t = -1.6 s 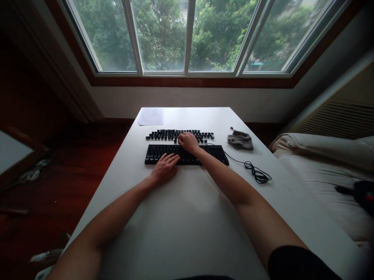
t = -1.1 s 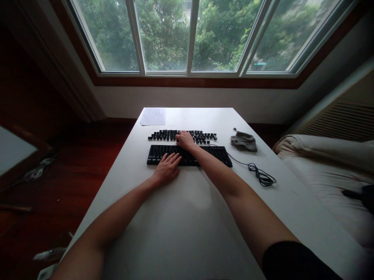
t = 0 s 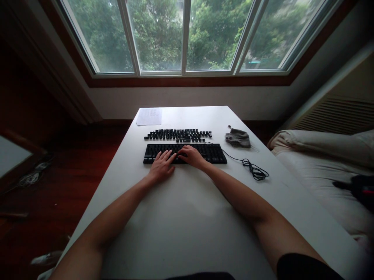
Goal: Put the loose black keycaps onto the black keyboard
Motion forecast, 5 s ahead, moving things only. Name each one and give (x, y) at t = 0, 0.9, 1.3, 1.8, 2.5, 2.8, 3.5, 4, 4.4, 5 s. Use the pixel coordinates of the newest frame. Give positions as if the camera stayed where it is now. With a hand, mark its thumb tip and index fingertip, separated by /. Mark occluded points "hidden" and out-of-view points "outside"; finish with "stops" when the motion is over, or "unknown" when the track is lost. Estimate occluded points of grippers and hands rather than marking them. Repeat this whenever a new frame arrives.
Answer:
left hand: (173, 167)/(177, 154) (171, 162)/(174, 153) (170, 161)/(172, 153) (175, 160)/(177, 152) (175, 160)/(177, 151) (175, 159)/(177, 151) (175, 159)/(177, 151) (175, 159)/(177, 151) (175, 159)/(177, 151) (177, 162)/(181, 152)
right hand: (179, 156)/(178, 155) (179, 156)/(178, 155) (179, 156)/(177, 154) (183, 154)/(182, 153) (184, 154)/(183, 153) (185, 152)/(184, 151) (183, 153)/(183, 153) (184, 152)/(183, 154) (183, 154)/(183, 157) (185, 149)/(184, 151)

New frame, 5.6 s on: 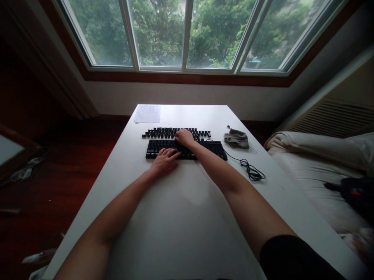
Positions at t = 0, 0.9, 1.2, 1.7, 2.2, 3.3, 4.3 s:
black keycap: (176, 138) (183, 139) (185, 144) (185, 151) (184, 152) hidden hidden
left hand: (177, 164)/(182, 154) (177, 163)/(181, 153) (177, 163)/(181, 153) (176, 163)/(181, 154) (176, 164)/(181, 154) (168, 155)/(168, 148) (160, 151)/(159, 146)
right hand: (176, 138)/(177, 138) (185, 142)/(183, 141) (187, 147)/(184, 144) (187, 153)/(184, 151) (185, 153)/(184, 152) (175, 158)/(176, 143) (178, 141)/(177, 139)

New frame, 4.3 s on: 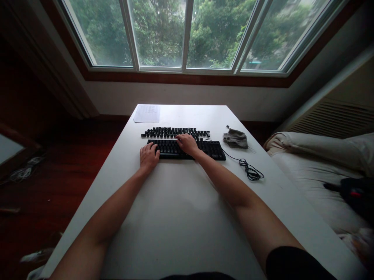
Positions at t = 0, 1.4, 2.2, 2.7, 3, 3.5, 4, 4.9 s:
black keycap: (178, 138) (182, 139) (187, 148) (186, 147) (186, 149) (185, 150) (185, 150) hidden
right hand: (176, 140)/(175, 138) (187, 141)/(184, 142) (189, 152)/(186, 148) (189, 150)/(185, 146) (188, 152)/(186, 148) (188, 153)/(184, 151) (188, 153)/(185, 152) (176, 149)/(175, 138)

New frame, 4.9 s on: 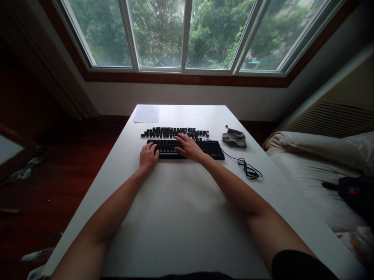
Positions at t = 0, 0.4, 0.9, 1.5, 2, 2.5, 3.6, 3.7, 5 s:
black keycap: hidden hidden hidden (183, 137) (189, 135) (193, 144) (190, 149) (191, 149) hidden
right hand: (175, 148)/(174, 137) (169, 157)/(169, 142) (185, 137)/(185, 137) (183, 138)/(184, 138) (190, 138)/(187, 135) (194, 145)/(192, 143) (193, 151)/(190, 150) (193, 151)/(190, 149) (180, 151)/(180, 137)

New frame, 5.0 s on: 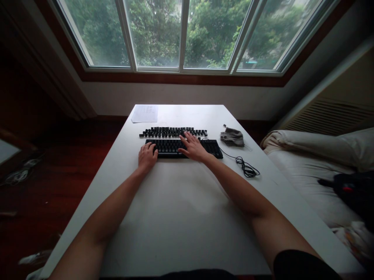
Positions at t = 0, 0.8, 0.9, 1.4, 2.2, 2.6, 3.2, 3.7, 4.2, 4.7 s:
black keycap: hidden hidden (190, 136) (189, 136) (201, 143) (202, 146) (202, 148) stops
right hand: (178, 150)/(178, 136) (188, 139)/(188, 139) (191, 137)/(190, 138) (187, 138)/(188, 138) (203, 147)/(201, 144) (203, 150)/(202, 146) (204, 152)/(202, 149) (204, 152)/(202, 149) stops

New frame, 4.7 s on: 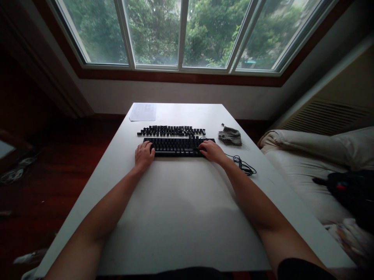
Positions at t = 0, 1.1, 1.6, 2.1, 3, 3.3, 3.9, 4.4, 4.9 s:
black keycap: hidden hidden hidden (191, 134) (208, 139) (211, 144) (208, 148) stops
right hand: (200, 151)/(198, 150) (188, 156)/(190, 142) (193, 142)/(193, 138) (191, 136)/(191, 135) (209, 142)/(206, 140) (211, 147)/(210, 143) (210, 150)/(207, 149) stops

